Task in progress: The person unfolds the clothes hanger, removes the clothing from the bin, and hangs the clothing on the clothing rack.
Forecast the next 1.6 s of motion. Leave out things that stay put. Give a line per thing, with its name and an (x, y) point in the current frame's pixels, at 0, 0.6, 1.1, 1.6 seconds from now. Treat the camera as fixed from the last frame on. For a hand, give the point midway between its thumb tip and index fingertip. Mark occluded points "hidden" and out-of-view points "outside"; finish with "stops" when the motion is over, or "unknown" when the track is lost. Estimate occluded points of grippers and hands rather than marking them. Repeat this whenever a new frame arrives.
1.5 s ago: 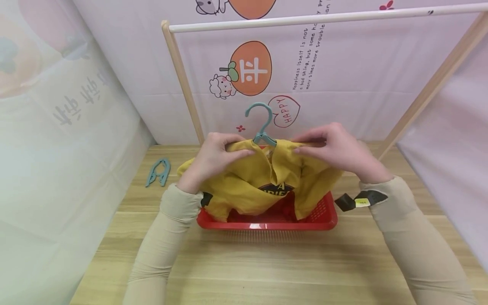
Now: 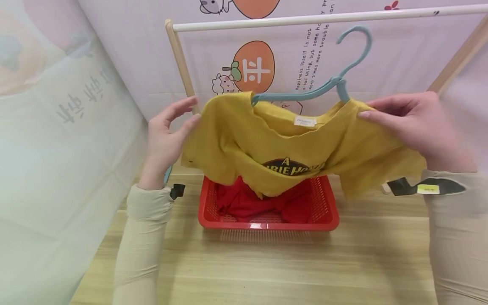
yellow printed T-shirt: (290, 155) (283, 174) (282, 175) (278, 166)
teal folding hanger: (339, 80) (302, 105) (298, 106) (272, 92)
left hand: (203, 109) (242, 126) (250, 132) (226, 123)
right hand: (367, 114) (338, 128) (335, 129) (386, 130)

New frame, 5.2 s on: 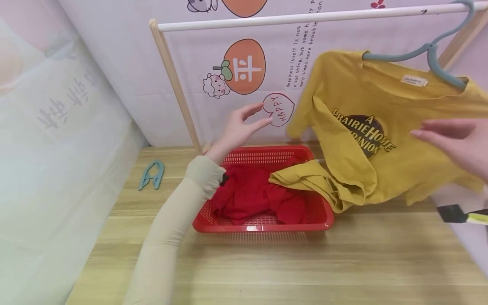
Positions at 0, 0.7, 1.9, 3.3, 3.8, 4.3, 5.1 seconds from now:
left hand: (272, 112) (221, 183) unknown
right hand: (423, 125) (371, 178) (367, 156) (326, 175) (355, 157) (400, 154) (346, 161)

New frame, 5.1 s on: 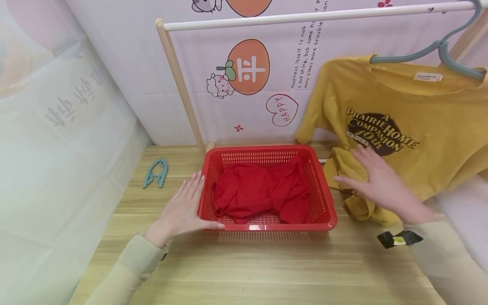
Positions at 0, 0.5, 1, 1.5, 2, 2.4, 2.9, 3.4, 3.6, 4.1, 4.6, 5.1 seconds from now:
teal folding hanger: (157, 169) (157, 169) (157, 169) (157, 169) (158, 168) (159, 169) (163, 169) (166, 168) (167, 167) (166, 158) (167, 144) (172, 140)
right hand: (351, 163) (315, 193) (314, 197) stops

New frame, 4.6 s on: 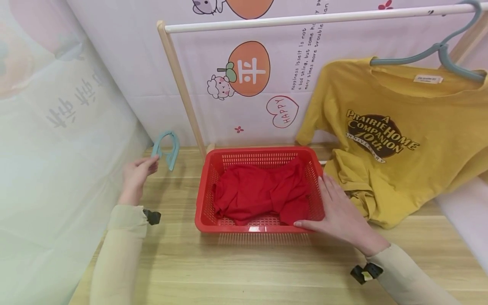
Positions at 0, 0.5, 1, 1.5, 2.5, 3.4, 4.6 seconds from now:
teal folding hanger: (168, 145) (172, 141) (205, 137) (243, 138) (271, 151) (269, 160) (272, 180)
left hand: (163, 157) (167, 155) (196, 152) (232, 152) (257, 162) (266, 160) (267, 166)

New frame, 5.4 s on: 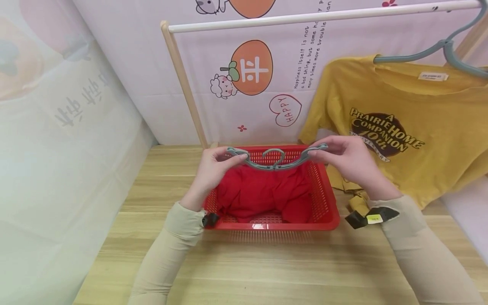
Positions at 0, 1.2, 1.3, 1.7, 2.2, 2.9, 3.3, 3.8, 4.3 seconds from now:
teal folding hanger: (274, 167) (276, 142) (276, 137) (276, 129) (280, 135) (282, 138) (283, 140) (270, 138) (274, 142)
right hand: (315, 152) (330, 136) (331, 136) (326, 138) (319, 148) (318, 152) (321, 149) (344, 136) (352, 132)

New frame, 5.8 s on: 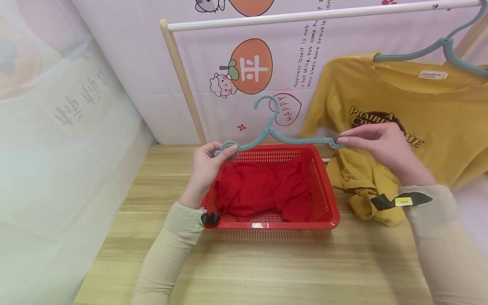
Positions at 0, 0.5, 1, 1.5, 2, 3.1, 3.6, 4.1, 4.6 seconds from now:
teal folding hanger: (269, 130) (272, 133) (272, 135) (272, 132) (280, 130) (292, 120) (302, 110) (315, 130) (321, 136)
left hand: (239, 149) (241, 150) (244, 150) (241, 145) (224, 139) (214, 133) (219, 137) (232, 139) (241, 143)
right hand: (347, 138) (338, 150) (339, 154) (339, 153) (346, 152) (354, 149) (359, 145) (339, 144) (326, 135)

